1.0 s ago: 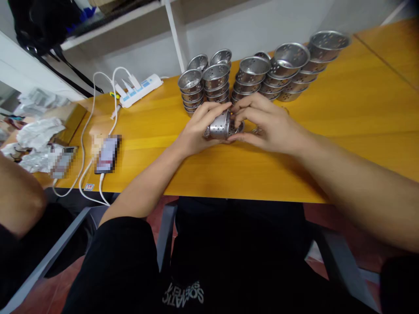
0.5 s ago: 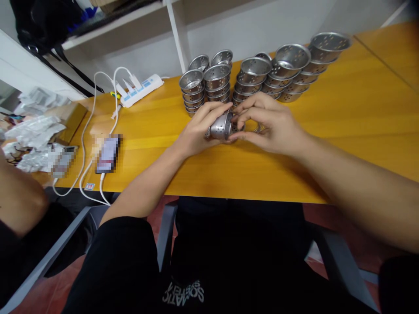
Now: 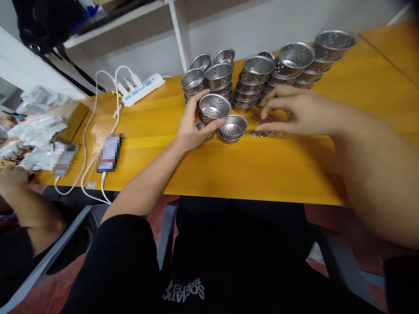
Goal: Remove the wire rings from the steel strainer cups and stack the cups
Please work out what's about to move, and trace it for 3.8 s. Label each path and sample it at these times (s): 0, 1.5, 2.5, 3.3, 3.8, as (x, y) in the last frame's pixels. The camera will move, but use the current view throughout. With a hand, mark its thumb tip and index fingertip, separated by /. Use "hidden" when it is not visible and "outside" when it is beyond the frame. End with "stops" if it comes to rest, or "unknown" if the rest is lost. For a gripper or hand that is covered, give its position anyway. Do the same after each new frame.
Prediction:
perforated steel strainer cup: (215, 109) (233, 120) hidden hidden hidden
perforated steel strainer cup: (206, 132) (206, 116) (223, 122) (224, 118) (223, 109)
left hand: (221, 122)/(211, 87) (212, 132)/(202, 99) (236, 137)/(233, 100) (227, 141)/(227, 96) (223, 122)/(216, 93)
right hand: (255, 129)/(259, 122) (245, 126)/(235, 111) (230, 143)/(224, 132) (239, 140)/(246, 128) (252, 133)/(260, 127)

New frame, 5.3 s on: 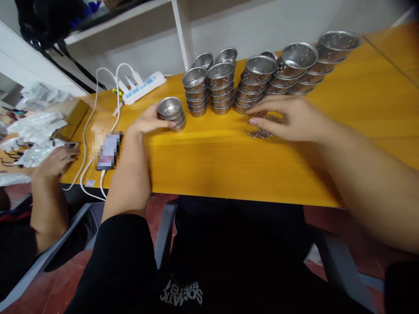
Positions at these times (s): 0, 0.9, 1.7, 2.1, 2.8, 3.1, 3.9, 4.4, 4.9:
short stack of steel strainer cups: (172, 114) (160, 93) (157, 89) stops
tall stack of steel strainer cups: (196, 92) (196, 92) (186, 89) (186, 89) (172, 88) (173, 86) (175, 78) stops
stack of steel strainer cups: (203, 62) (203, 62) (203, 62) (203, 62) (203, 62) (203, 62) (205, 84) (200, 106) (216, 129)
left hand: (178, 126)/(175, 107) (159, 83)/(151, 99) (193, 109)/(175, 95) (195, 111)/(183, 94) (180, 107)/(176, 110) (190, 82)/(196, 63) (197, 90)/(197, 85) (204, 105)/(192, 105) (217, 129)/(211, 93)
right hand: (249, 121)/(242, 118) (248, 123)/(243, 119) (244, 128)/(236, 122) (243, 129)/(235, 124) (244, 127)/(239, 124) stops

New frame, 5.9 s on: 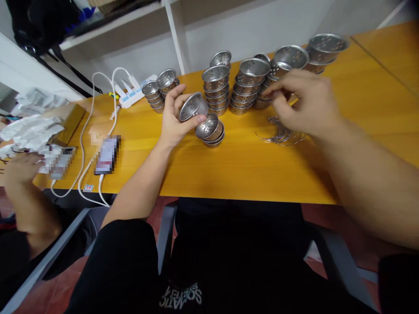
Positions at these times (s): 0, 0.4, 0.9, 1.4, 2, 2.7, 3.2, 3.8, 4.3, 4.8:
perforated steel strainer cup: (193, 109) (198, 112) (218, 122) (222, 125) (205, 109) (186, 122) stops
perforated steel strainer cup: (208, 127) (208, 127) (208, 127) (208, 127) (208, 127) (208, 127) (206, 125) (223, 122) stops
thin wire ring: hidden hidden hidden (233, 125) (251, 106) (263, 135) hidden hidden hidden hidden
left hand: (199, 128)/(188, 85) (214, 137)/(197, 85) (232, 141)/(224, 105) (232, 151)/(232, 108) (218, 129)/(199, 84) (192, 133)/(186, 109) (214, 147)/(210, 114) (225, 141)/(224, 107) stops
right hand: (270, 96)/(258, 98) (238, 126)/(230, 97) (226, 150)/(214, 129) (233, 140)/(225, 126) (247, 119)/(253, 110) (255, 135)/(263, 133) (247, 123)/(248, 125) (224, 143)/(211, 119) (230, 137)/(222, 125) (231, 134)/(220, 121)

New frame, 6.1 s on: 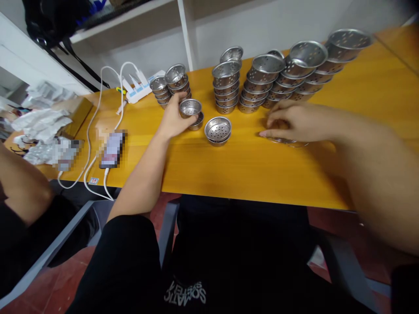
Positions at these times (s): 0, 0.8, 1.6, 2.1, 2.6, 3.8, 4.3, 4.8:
perforated steel strainer cup: (175, 75) (175, 75) (203, 73) (235, 117) (235, 117) (174, 76) hidden hidden
left hand: (200, 118)/(188, 96) (186, 94)/(174, 83) (208, 96)/(193, 49) (239, 135)/(245, 94) (236, 133)/(244, 98) (178, 84)/(182, 72) (194, 70)/(197, 57) (196, 79)/(217, 64)
right hand: (258, 134)/(269, 132) (255, 132)/(256, 128) (256, 117)/(247, 106) (249, 133)/(244, 118) (247, 137)/(256, 125) (255, 134)/(257, 130) (253, 135)/(254, 130) (253, 136)/(253, 131)

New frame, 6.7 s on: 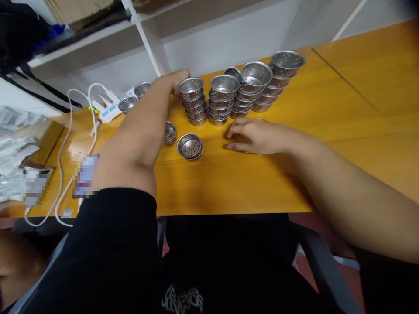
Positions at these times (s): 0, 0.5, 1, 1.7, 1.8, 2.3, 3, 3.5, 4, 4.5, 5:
stack of steel strainer cups: (185, 63) (173, 52) (207, 117) (128, 130) (131, 145) (143, 160) (140, 170) stops
perforated steel strainer cup: hidden hidden (235, 116) (226, 133) (225, 135) (223, 137) (223, 137) (223, 137) (223, 138) (224, 138) (209, 136)
pair of nested steel strainer cups: (170, 133) (170, 133) (170, 133) (170, 133) (170, 133) (170, 133) (165, 138) (151, 128) (147, 127) (141, 132) (141, 132)
left hand: (190, 95)/(188, 88) (171, 70)/(164, 33) (223, 134)/(221, 101) (154, 133)/(140, 112) (152, 149)/(140, 130) (166, 167)/(159, 148) (157, 140)/(161, 137) (145, 128)/(143, 125) (150, 124)/(135, 118) (181, 162)/(178, 135) (204, 166)/(199, 122)
right hand: (225, 147)/(224, 142) (225, 148)/(225, 143) (221, 147)/(218, 92) (220, 146)/(214, 122) (220, 147)/(212, 125) (222, 149)/(215, 133) (222, 147)/(216, 133) (224, 146)/(216, 132) (224, 145)/(216, 132) (224, 150)/(218, 136) (214, 155)/(211, 145)

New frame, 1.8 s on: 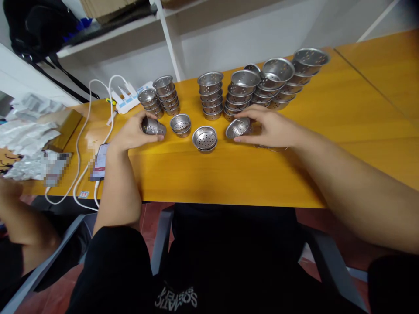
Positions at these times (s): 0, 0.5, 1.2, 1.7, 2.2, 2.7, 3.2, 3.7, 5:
stack of steel strainer cups: (154, 128) (164, 143) (163, 150) stops
perforated steel strainer cup: (239, 129) (237, 131) (237, 131) (237, 131) (237, 132) (237, 132) (226, 127) (221, 134) (209, 127)
pair of nested steel strainer cups: (181, 126) (181, 126) (178, 130) (165, 120) (161, 118) stops
left hand: (166, 138)/(156, 120) (178, 157)/(172, 139) (170, 131)/(174, 129) (159, 120)/(157, 116) (164, 115)/(150, 108) (194, 152)/(193, 126) (216, 158)/(216, 113) (229, 151)/(223, 104) (216, 146)/(209, 110)
right hand: (234, 140)/(227, 119) (235, 142)/(228, 127) (236, 140)/(230, 127) (237, 139)/(229, 126) (237, 139)/(229, 126) (238, 143)/(231, 130) (229, 146)/(227, 136) (225, 156)/(225, 140) (232, 133)/(230, 122)

